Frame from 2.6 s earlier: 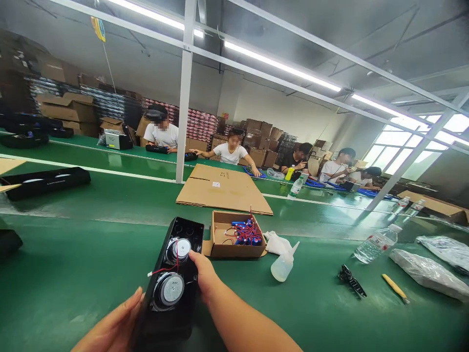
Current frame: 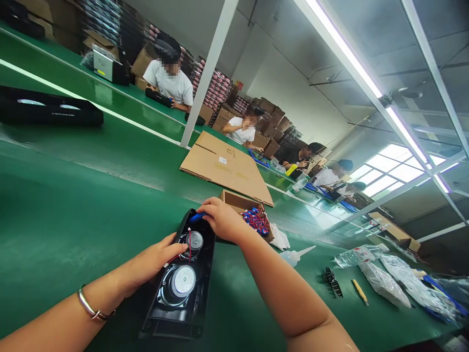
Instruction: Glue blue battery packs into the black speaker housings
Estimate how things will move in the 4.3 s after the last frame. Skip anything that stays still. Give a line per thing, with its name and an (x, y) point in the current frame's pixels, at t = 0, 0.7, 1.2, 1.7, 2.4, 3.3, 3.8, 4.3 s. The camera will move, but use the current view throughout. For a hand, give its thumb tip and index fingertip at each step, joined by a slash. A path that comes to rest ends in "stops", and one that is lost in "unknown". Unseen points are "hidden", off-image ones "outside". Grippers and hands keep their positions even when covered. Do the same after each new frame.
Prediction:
translucent glue squeeze bottle: (291, 258) (291, 258) (291, 258) (287, 259) (227, 211) (201, 202) (195, 202) (193, 203)
right hand: (203, 217)/(196, 213) (196, 219)/(187, 217) (210, 222)/(207, 210) (281, 258)/(277, 254) (210, 223)/(223, 198) (192, 207)/(200, 190) (192, 208)/(195, 192) (191, 209)/(193, 191)

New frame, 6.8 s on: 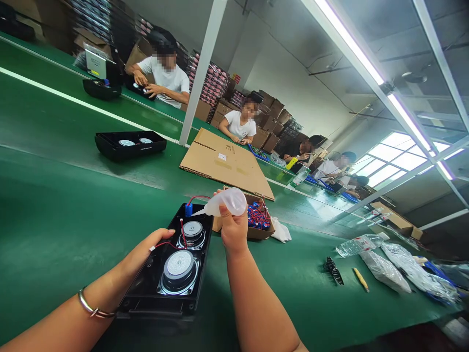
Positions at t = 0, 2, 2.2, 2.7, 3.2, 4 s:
black speaker housing: hidden (182, 256) (183, 252) (185, 244) (196, 179) (236, 140)
black speaker housing: (130, 146) (130, 146) (130, 146) (130, 146) (130, 146) (174, 146)
blue battery pack with wires: hidden (183, 206) (181, 204) (177, 200) (185, 156) hidden
translucent glue squeeze bottle: (227, 203) (297, 254) (299, 256) stops
right hand: (221, 204)/(226, 194) (286, 243)/(288, 242) (280, 253)/(284, 253) (256, 250)/(256, 238) (197, 216)/(201, 204) (218, 167)/(220, 157)

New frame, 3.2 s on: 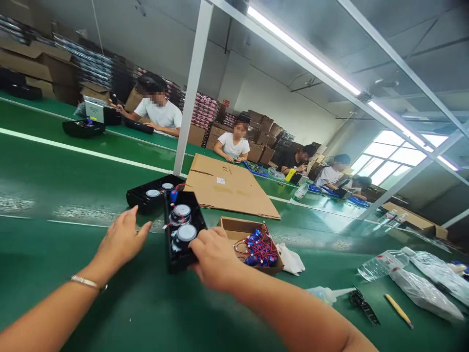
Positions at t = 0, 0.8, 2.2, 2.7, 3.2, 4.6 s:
black speaker housing: (183, 230) (227, 169) stops
black speaker housing: (154, 193) (159, 199) (174, 331) (175, 329) (178, 328) (175, 334)
blue battery pack with wires: hidden hidden (229, 226) (239, 312) (219, 274) (183, 252)
right hand: (190, 265)/(194, 250) (214, 196)/(215, 185) (258, 219)/(249, 214) (236, 277)/(230, 264) (214, 273)/(212, 257) (183, 257)/(177, 247)

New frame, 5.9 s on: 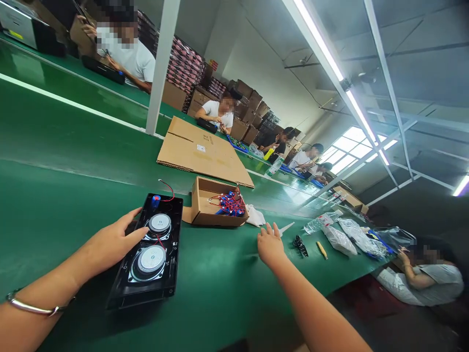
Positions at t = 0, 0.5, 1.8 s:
black speaker housing: (150, 253) (152, 253) (160, 254)
translucent glue squeeze bottle: (270, 238) (245, 227) (170, 191)
right hand: (261, 242)/(259, 238) (245, 240)/(241, 219) (164, 201)/(181, 175)

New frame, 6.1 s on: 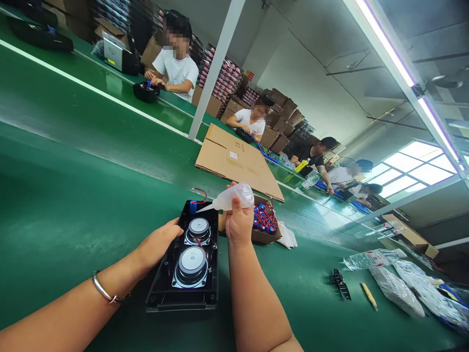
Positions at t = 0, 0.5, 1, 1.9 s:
translucent glue squeeze bottle: (233, 198) (232, 198) (233, 198) (280, 242)
right hand: (237, 196)/(241, 183) (235, 196)/(240, 186) (237, 195)/(242, 184) (284, 242)/(277, 233)

